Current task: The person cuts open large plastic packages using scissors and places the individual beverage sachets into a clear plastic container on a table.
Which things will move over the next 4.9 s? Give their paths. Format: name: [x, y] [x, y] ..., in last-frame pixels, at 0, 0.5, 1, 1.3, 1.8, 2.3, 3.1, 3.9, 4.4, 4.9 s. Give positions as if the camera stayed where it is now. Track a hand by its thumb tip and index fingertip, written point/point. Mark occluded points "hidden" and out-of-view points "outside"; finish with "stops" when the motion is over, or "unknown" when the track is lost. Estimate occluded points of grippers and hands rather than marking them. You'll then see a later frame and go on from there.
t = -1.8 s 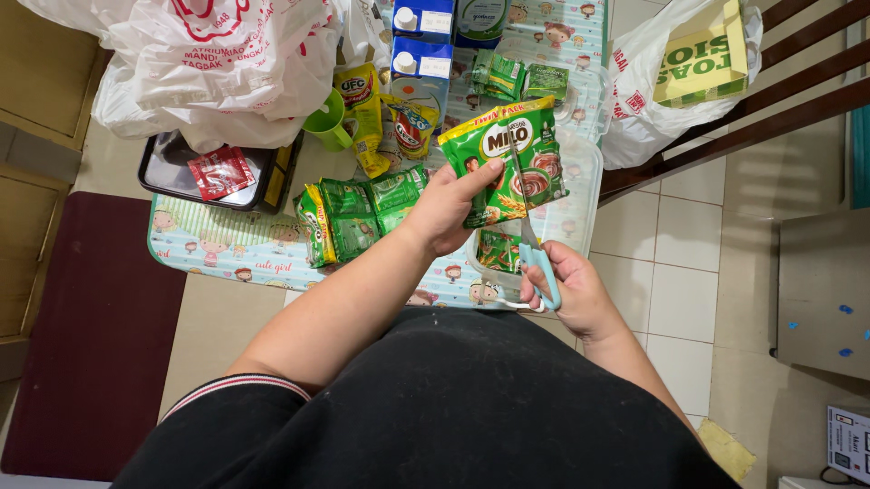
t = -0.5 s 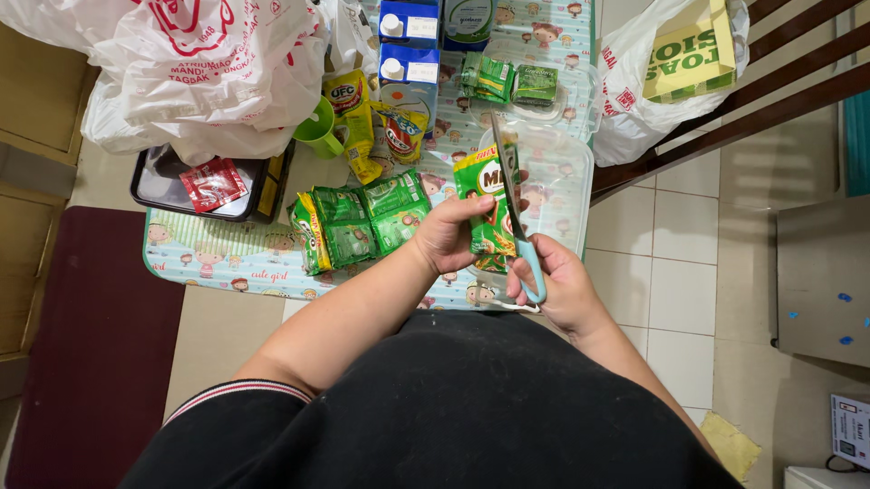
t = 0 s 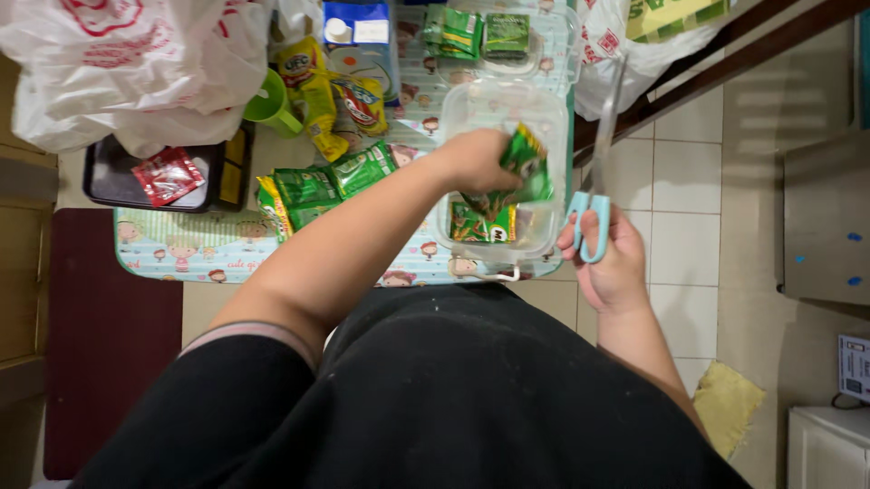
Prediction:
scissors with light blue handles: [595, 183] [573, 208] [561, 210] [557, 208] [552, 207] [535, 186] [436, 206] [353, 203] [403, 126] [465, 162]
green Milo sachet pack: [523, 166] [489, 219] [491, 220] [491, 225] [499, 221] [477, 215] stops
left hand: [518, 179]/[509, 161] [470, 221]/[492, 189] [463, 226]/[468, 217] [486, 224]/[491, 192] [496, 235]/[509, 184] [442, 188]/[449, 163] [345, 235]/[334, 172] [315, 168]/[304, 147] [312, 176]/[298, 97] [303, 165]/[318, 141]
right hand: [591, 211]/[579, 214] [570, 231]/[562, 234] [558, 235]/[553, 238] [552, 232]/[548, 237] [546, 230]/[544, 237] [526, 213]/[527, 217] [435, 236]/[440, 236] [340, 247]/[370, 207] [365, 183]/[376, 150] [444, 208]/[453, 195]

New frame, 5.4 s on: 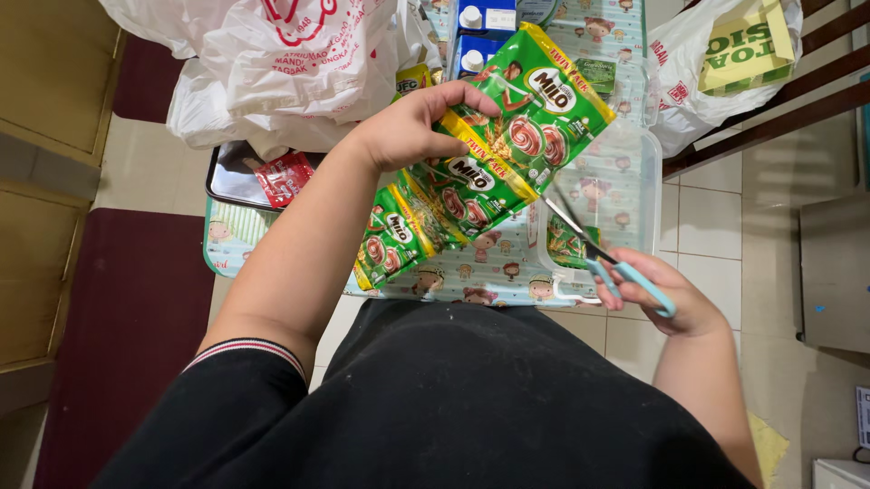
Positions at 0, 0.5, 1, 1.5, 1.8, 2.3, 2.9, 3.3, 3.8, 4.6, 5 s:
scissors with light blue handles: [591, 246] [568, 237] [565, 236] [561, 238] [561, 241] [547, 239] [540, 235] [536, 232] [552, 229] [574, 209] [571, 207]
strip of green Milo sachets: [469, 179] [469, 180] [470, 179] [469, 183] [465, 185] [465, 203] [458, 214] [443, 217] [424, 195] stops
green Milo sachet pack: hidden hidden hidden hidden hidden hidden hidden [556, 130] [557, 91] [557, 112] [556, 112]
left hand: [463, 158]/[495, 115] [471, 158]/[503, 119] [473, 157]/[503, 118] [472, 161]/[502, 122] [471, 163]/[503, 123] [480, 180]/[515, 148] [487, 189]/[527, 155] [465, 181]/[525, 162] [489, 167]/[541, 129] [541, 135]/[552, 125] [539, 133]/[549, 123]
right hand: [630, 287]/[600, 271] [598, 276]/[582, 263] [594, 273]/[577, 260] [578, 272]/[580, 270] [576, 276]/[582, 273] [560, 273]/[569, 271] [549, 266]/[557, 267] [545, 267]/[555, 266] [562, 266]/[570, 267] [583, 258]/[562, 241] [582, 248]/[557, 236]

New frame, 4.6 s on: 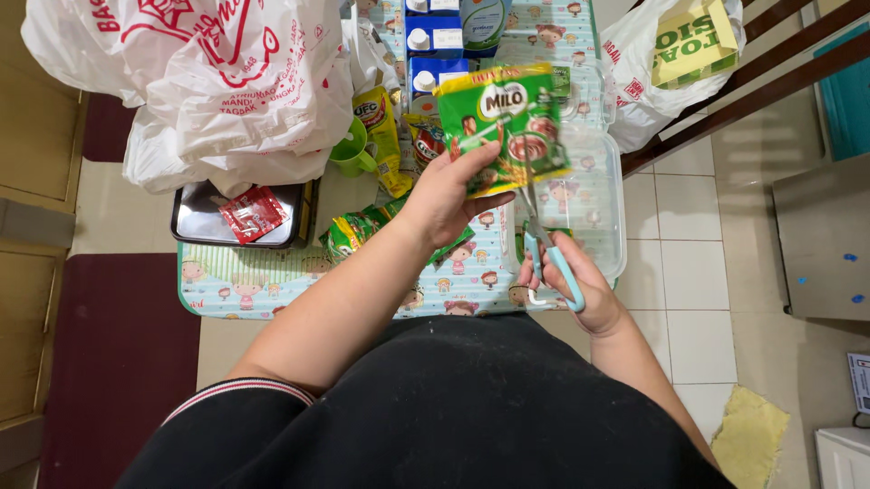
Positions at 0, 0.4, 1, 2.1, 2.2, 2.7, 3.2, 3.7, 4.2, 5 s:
scissors with light blue handles: [533, 220] [528, 219] [522, 221] [516, 224] [516, 224] [515, 228] [520, 228] [520, 251] [655, 258] [637, 241]
green Milo sachet pack: [503, 129] [502, 130] [469, 132] [493, 147] [496, 147] [503, 159] [508, 166] [470, 144] [550, 156] [551, 213]
left hand: [490, 153]/[501, 142] [487, 151]/[497, 140] [478, 150]/[487, 139] [478, 176]/[504, 161] [479, 177]/[506, 163] [485, 187]/[501, 180] [486, 194]/[502, 192] [469, 159]/[482, 142] [543, 172]/[527, 104] [545, 243]/[544, 189]
right hand: [544, 268]/[526, 251] [541, 259]/[520, 248] [526, 258]/[520, 254] [513, 261]/[513, 258] [511, 259]/[514, 260] [507, 255]/[506, 254] [504, 250]/[502, 244] [521, 278]/[530, 276] [642, 288]/[638, 286] [631, 264]/[631, 265]

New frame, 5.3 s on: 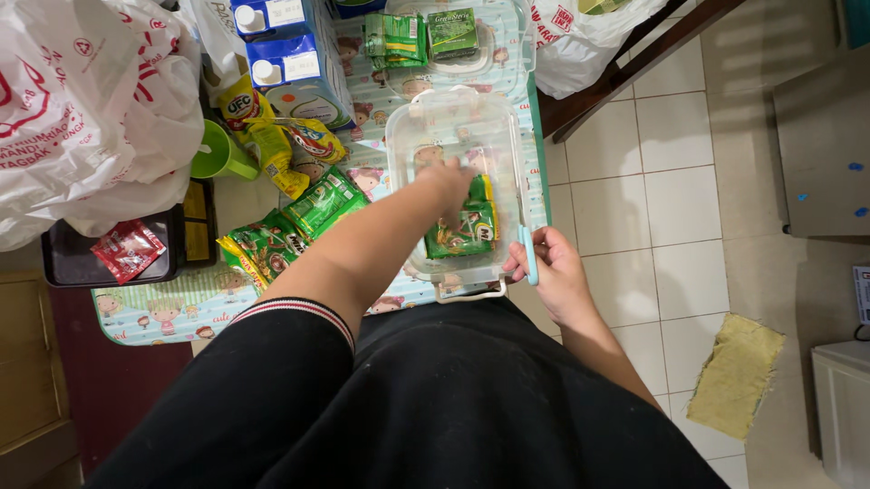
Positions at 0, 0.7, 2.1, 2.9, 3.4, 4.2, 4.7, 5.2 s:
scissors with light blue handles: [523, 220] [525, 219] [359, 238] [358, 163] [419, 204] [347, 280] [343, 277] [361, 271]
strip of green Milo sachets: [291, 228] [291, 228] [279, 253] [218, 272] [181, 265] [167, 274] [190, 266] [201, 257]
green Milo sachet pack: [472, 194] [460, 200] [450, 201] stops
left hand: [455, 236]/[470, 169] [452, 242]/[468, 225] [323, 207]/[321, 213] [261, 230]/[261, 185] [225, 225]/[226, 187] [196, 247]/[192, 186] [199, 246]/[199, 184] [200, 245]/[198, 180]
right hand: [515, 245]/[521, 247] [510, 240]/[518, 239] [356, 273]/[376, 261] [338, 222]/[346, 190] [421, 244]/[435, 226] [379, 326]/[386, 300] [372, 322]/[380, 297] [381, 310]/[394, 292]

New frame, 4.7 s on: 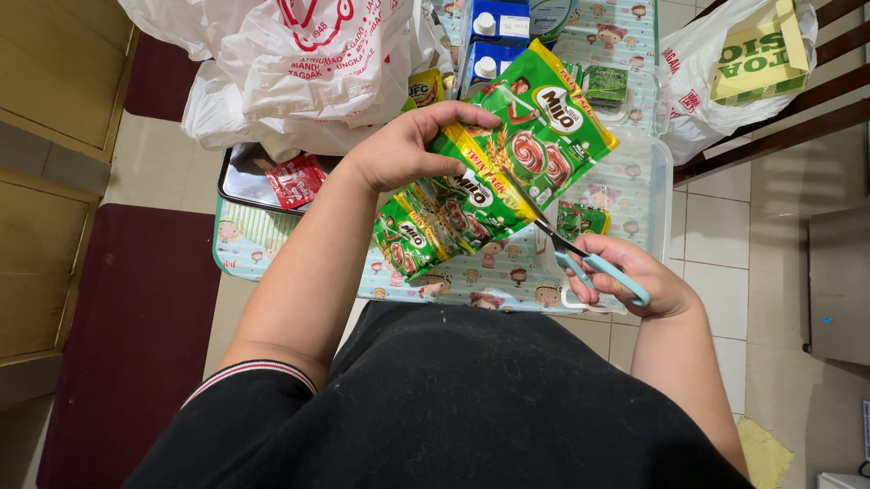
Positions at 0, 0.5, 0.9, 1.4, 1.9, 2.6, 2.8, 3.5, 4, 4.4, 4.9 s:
scissors with light blue handles: [557, 242] [557, 244] [556, 241] [550, 235] [545, 234] [552, 243] [585, 233] [628, 255] [671, 269] [677, 253] [656, 250]
strip of green Milo sachets: [478, 186] [476, 184] [474, 184] [471, 207] [466, 215] [435, 228] [437, 214] stops
green Milo sachet pack: hidden hidden hidden hidden [550, 125] [497, 131] [496, 112] [563, 136] [639, 136] [665, 149] [651, 145]
left hand: [461, 178]/[496, 125] [460, 177]/[495, 121] [459, 174]/[494, 121] [478, 183]/[516, 133] [478, 170]/[515, 146] [483, 170]/[506, 141] [490, 124]/[473, 132] [541, 149]/[536, 139] [626, 137]/[625, 126] [642, 153]/[654, 145] [626, 156]/[636, 142]
right hand: [600, 281]/[573, 271] [582, 280]/[577, 272] [574, 273]/[579, 271] [561, 265]/[571, 265] [555, 260]/[562, 258] [568, 280]/[575, 279] [597, 282]/[583, 273] [638, 281]/[617, 284] [688, 325]/[650, 303] [705, 299]/[652, 272] [667, 291]/[639, 281]

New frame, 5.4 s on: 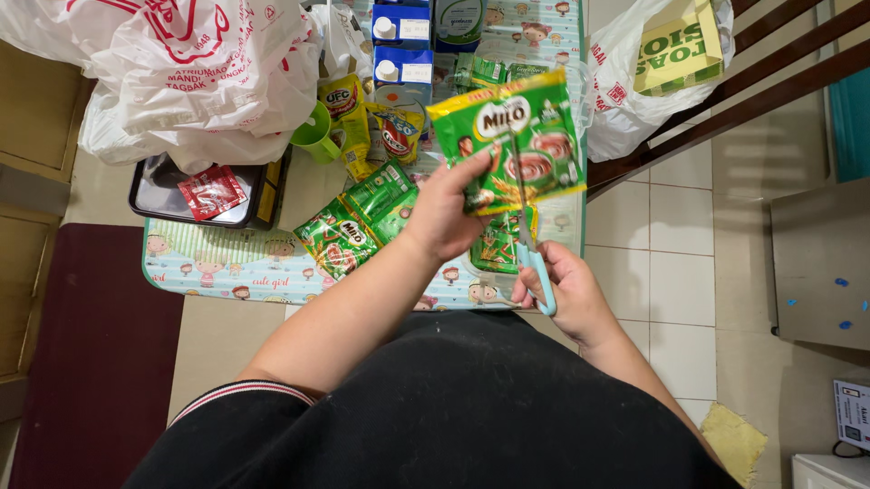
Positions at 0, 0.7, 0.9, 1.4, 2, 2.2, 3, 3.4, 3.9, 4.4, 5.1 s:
scissors with light blue handles: [526, 234] [528, 223] [532, 221] [532, 234] [596, 234] [597, 241] [594, 240] [585, 241] [576, 241] [552, 223] [425, 205]
green Milo sachet pack: [507, 141] [517, 157] [523, 172] [498, 184] [536, 176] [517, 196] [518, 249] [511, 248] [515, 251] [504, 250] [504, 250]
left hand: [482, 153]/[499, 138] [494, 168]/[511, 155] [499, 180]/[514, 168] [506, 185]/[530, 175] [529, 189]/[518, 181] [523, 197]/[508, 201] [517, 249]/[512, 241] [503, 249]/[507, 220] [525, 262]/[514, 230] [429, 207]/[435, 185] [383, 196]/[385, 201]
right hand: [523, 268]/[517, 266] [518, 251]/[517, 252] [524, 244]/[519, 248] [522, 253]/[520, 256] [593, 252]/[580, 265] [595, 259]/[582, 273] [592, 257]/[581, 269] [582, 260]/[573, 271] [570, 259]/[563, 272] [548, 242]/[542, 253] [405, 250]/[436, 237]

